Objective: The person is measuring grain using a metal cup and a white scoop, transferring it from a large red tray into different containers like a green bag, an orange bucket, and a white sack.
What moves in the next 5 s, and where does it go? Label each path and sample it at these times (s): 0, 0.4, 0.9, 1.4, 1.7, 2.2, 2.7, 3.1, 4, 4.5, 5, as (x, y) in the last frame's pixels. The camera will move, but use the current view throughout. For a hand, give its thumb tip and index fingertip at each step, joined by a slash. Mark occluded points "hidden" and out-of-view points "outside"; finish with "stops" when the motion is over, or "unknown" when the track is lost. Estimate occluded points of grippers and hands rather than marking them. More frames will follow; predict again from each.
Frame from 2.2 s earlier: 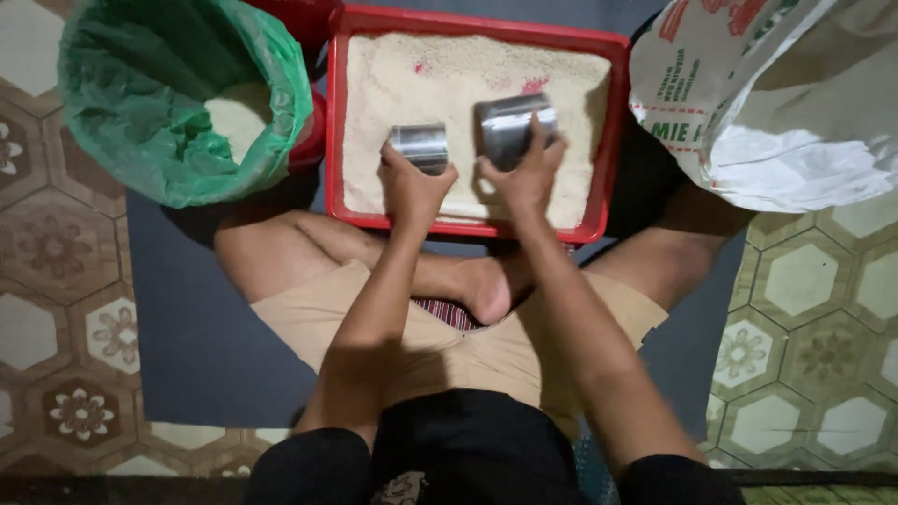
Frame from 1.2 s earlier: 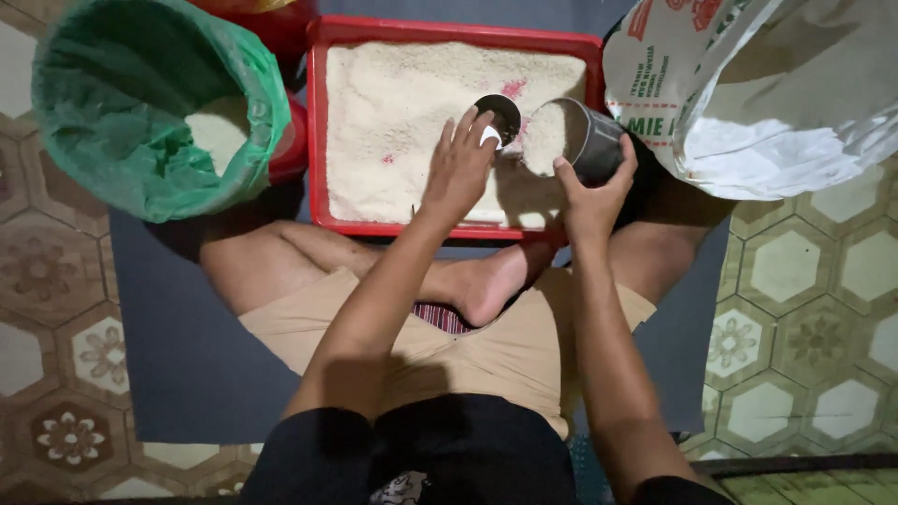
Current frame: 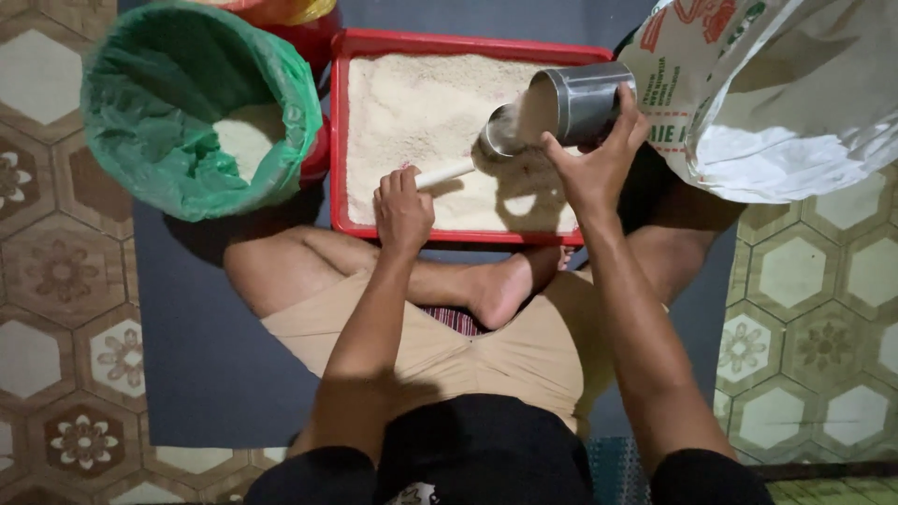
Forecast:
large metal mug: (579, 105) (579, 102) (580, 98) (578, 98) (580, 96) (575, 93) (568, 88) (585, 137) (565, 188) stops
short white pipe: (432, 177) (437, 180) (423, 170) (426, 165) (424, 163) (418, 155) (417, 152) (419, 150) (516, 80) (514, 126) (522, 85)
left hand: (420, 195)/(414, 169) (418, 195)/(416, 174) (428, 183)/(412, 166) (433, 184)/(414, 170) (429, 182)/(410, 171) (421, 180)/(402, 169) (420, 179)/(401, 167) (426, 177)/(406, 167) (500, 117)/(497, 85) (489, 152)/(502, 122) (499, 101)/(501, 97)
right hand: (548, 138)/(622, 83) (545, 141)/(620, 83) (544, 137)/(619, 78) (535, 139)/(618, 76) (535, 142)/(617, 75) (544, 143)/(608, 75) (545, 141)/(587, 87) (557, 168)/(634, 127) (593, 183)/(592, 176) (600, 184)/(600, 176) (600, 184)/(597, 180)

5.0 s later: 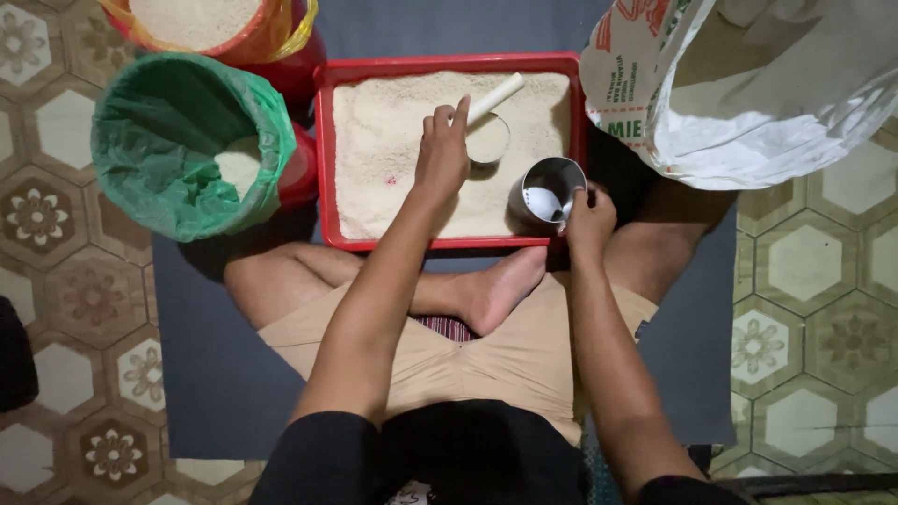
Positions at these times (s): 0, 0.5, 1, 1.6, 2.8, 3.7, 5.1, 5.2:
small metal measuring cup: (485, 143) (485, 143) (485, 143) (485, 143) (191, 117) (174, 135) (198, 125) (212, 124)
large metal mug: (550, 194) (550, 195) (549, 194) (550, 192) (547, 195) (548, 193) (532, 203) (532, 205)
short white pipe: (488, 101) (492, 154) (481, 109) (479, 204) (455, 211) stops
left hand: (462, 118)/(468, 113) (454, 179)/(476, 145) (454, 147)/(464, 109) (457, 215)/(460, 183) (158, 122)/(99, 110) (95, 148)/(126, 114) (124, 116)/(119, 101) (146, 118)/(141, 99)
right hand: (582, 189)/(581, 185) (585, 189)/(583, 186) (585, 188)/(580, 188) (583, 187)/(579, 190) (575, 190)/(575, 190) (575, 189)/(575, 189) (542, 196)/(569, 182) (542, 197)/(567, 184)

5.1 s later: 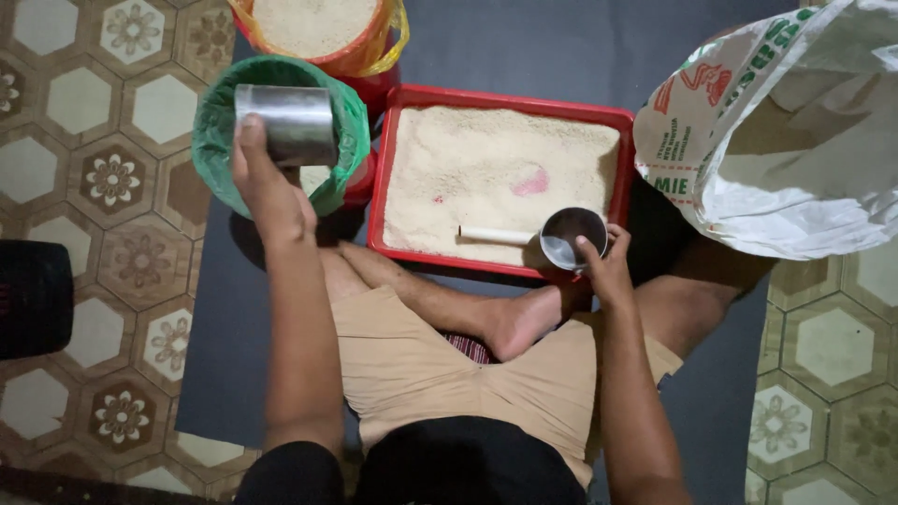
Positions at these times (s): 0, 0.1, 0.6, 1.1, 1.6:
small metal measuring cup: (286, 125) (300, 126) (441, 200) (436, 201) (476, 191)
large metal mug: (571, 240) (570, 242) (556, 253) (604, 187) (533, 194)
left hand: (247, 106)/(239, 94) (268, 111)/(260, 94) (432, 181)/(410, 183) (443, 205)/(406, 186) (493, 205)/(456, 183)
right hand: (583, 235)/(610, 226) (582, 236)/(607, 228) (571, 249)/(596, 236) (570, 203)/(639, 178) (507, 216)/(561, 175)

